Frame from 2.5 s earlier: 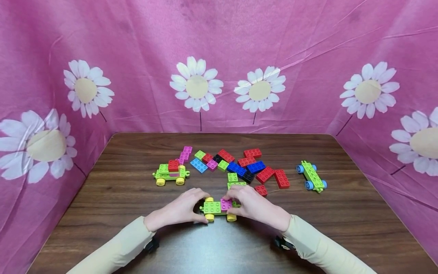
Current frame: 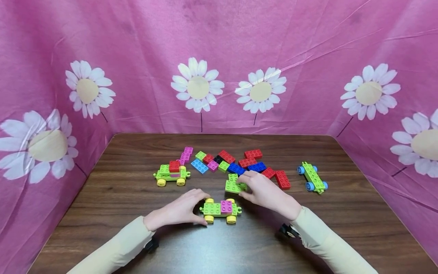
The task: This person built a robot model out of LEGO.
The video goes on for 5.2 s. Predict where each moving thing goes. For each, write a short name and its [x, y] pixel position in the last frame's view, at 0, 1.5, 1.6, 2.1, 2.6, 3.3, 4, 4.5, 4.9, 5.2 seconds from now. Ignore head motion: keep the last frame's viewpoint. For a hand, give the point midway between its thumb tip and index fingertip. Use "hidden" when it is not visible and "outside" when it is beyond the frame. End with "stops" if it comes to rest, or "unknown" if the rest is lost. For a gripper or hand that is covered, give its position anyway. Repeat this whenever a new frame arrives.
long lime green plate: [235, 187] [220, 204] stops
red square brick: [262, 191] [262, 191] [262, 191] [262, 191] [262, 191] [262, 193] [262, 194] [259, 196] [247, 193] [235, 196]
right hand: [242, 192] [229, 207] [229, 207] [228, 209] [228, 209] [238, 203] [264, 197] [263, 198] [250, 196] [236, 199]

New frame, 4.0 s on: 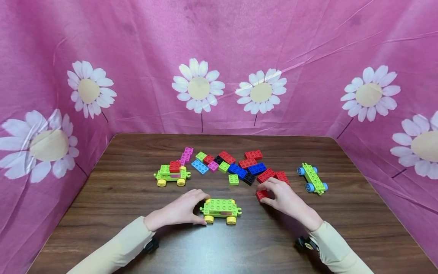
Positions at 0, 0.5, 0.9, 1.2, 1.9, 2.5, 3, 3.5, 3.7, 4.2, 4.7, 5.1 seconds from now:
green toy car base with yellow wheels: [220, 213] [220, 213] [221, 213] [220, 213] [220, 213] [220, 213] [220, 213] [220, 213] [220, 213] [220, 213] [216, 212] [204, 210]
long lime green plate: [221, 205] [220, 204] [221, 205] [220, 205] [219, 204] [219, 204] [218, 205] [219, 205] [219, 205] [218, 205] [215, 204] [203, 203]
red square brick: [262, 195] [259, 196] [247, 193] [235, 197] [228, 201] [227, 202] [227, 202] [227, 202] [227, 202] [227, 203] [223, 203] [210, 201]
right hand: [264, 197] [263, 199] [250, 196] [236, 200] [229, 205] [228, 206] [228, 205] [228, 207] [228, 208] [228, 207] [224, 207] [212, 206]

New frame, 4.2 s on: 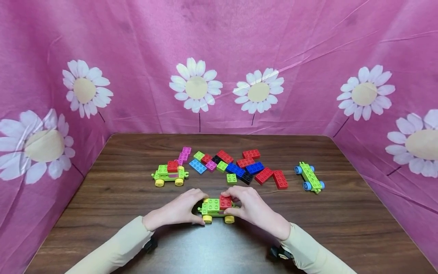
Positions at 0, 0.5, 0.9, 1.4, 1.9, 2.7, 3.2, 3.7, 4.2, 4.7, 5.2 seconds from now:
green toy car base with yellow wheels: [218, 212] [215, 211] [203, 210] [187, 202] [178, 193] [176, 188] stops
long lime green plate: [217, 204] [214, 204] [201, 202] [185, 195] [175, 187] [173, 182] stops
red square brick: [225, 202] [222, 202] [209, 200] [193, 193] [182, 184] [180, 179] stops
light blue plate: [197, 166] [197, 166] [197, 166] [197, 166] [197, 166] [202, 180] [208, 192] [215, 199] [223, 205] [228, 207] [229, 207]
left hand: [211, 213] [212, 212] [203, 209] [187, 200] [175, 191] [174, 184] [170, 185] [188, 187] [215, 208] [223, 209] [222, 210]
right hand: [227, 206] [223, 206] [210, 206] [205, 197] [202, 180] [209, 191] [218, 203] [225, 210] [232, 216] [238, 216] [270, 182]

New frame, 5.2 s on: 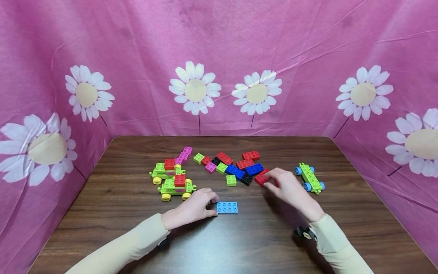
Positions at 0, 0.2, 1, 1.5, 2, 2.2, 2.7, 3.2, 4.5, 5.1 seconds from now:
light blue plate: [227, 208] [227, 208] [227, 207] [227, 207] [227, 207] [227, 207] [226, 207] [226, 206] [226, 206] [243, 210]
red rectangular brick: [279, 181] [279, 181] [280, 181] [272, 182] [247, 200] [242, 203] [237, 204] [238, 205] [240, 204] [258, 209]
left hand: [221, 211] [221, 210] [222, 210] [222, 210] [222, 210] [222, 210] [223, 210] [224, 209] [224, 209] [248, 200]
right hand: [269, 183] [281, 176] [284, 179] [275, 182] [247, 201] [241, 205] [237, 207] [236, 207] [244, 209] [262, 213]

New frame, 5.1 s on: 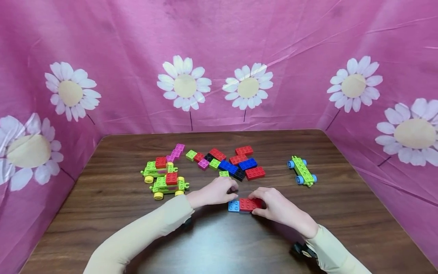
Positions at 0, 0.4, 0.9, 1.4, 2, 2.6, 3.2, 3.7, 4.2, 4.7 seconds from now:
light blue plate: [235, 206] [236, 207] [236, 207] [235, 207] [234, 206] [228, 207] [223, 208] stops
red rectangular brick: [250, 205] [251, 206] [252, 206] [251, 206] [249, 204] [242, 205] [238, 203] stops
red rectangular brick: [255, 173] [255, 173] [256, 173] [248, 177] [224, 194] [217, 197] [210, 201] [213, 203] stops
left hand: [241, 196] [250, 183] [255, 177] [246, 182] [221, 200] [220, 202] [214, 204] [218, 207] [222, 206] [223, 206]
right hand: [255, 208] [256, 209] [256, 210] [256, 209] [253, 208] [246, 208] [241, 208] [240, 208] stops

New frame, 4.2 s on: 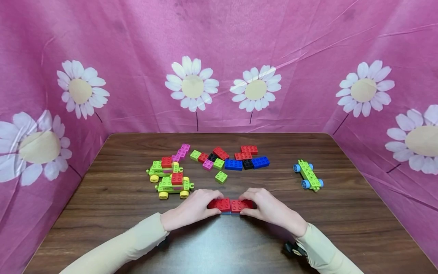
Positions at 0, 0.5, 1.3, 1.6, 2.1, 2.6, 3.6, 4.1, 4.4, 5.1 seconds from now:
green toy car base with yellow wheels: [174, 186] [174, 186] [174, 186] [174, 186] [174, 186] [174, 186] [175, 187] [191, 191] [203, 196] [221, 206]
long lime green plate: [170, 180] [170, 180] [170, 180] [170, 180] [170, 180] [171, 181] [172, 181] [188, 183] [201, 189] [220, 199]
red square brick: [177, 178] [177, 178] [177, 178] [177, 178] [177, 178] [177, 179] [178, 179] [193, 177] [205, 182] [225, 192]
red rectangular brick: [242, 205] [242, 206] [244, 206] [243, 205] [243, 206] [242, 207] [244, 208] [252, 211] [255, 214] [258, 216]
red rectangular brick: [220, 205] [220, 205] [223, 205] [223, 205] [221, 206] [220, 207] [221, 206] [229, 209] [232, 213] [236, 217]
left hand: [227, 208] [228, 208] [230, 209] [229, 209] [227, 210] [199, 192] [167, 187] [186, 195] [199, 202] [212, 201]
right hand: [244, 210] [243, 210] [241, 209] [241, 209] [241, 210] [242, 211] [243, 212] [251, 214] [255, 217] [258, 220]

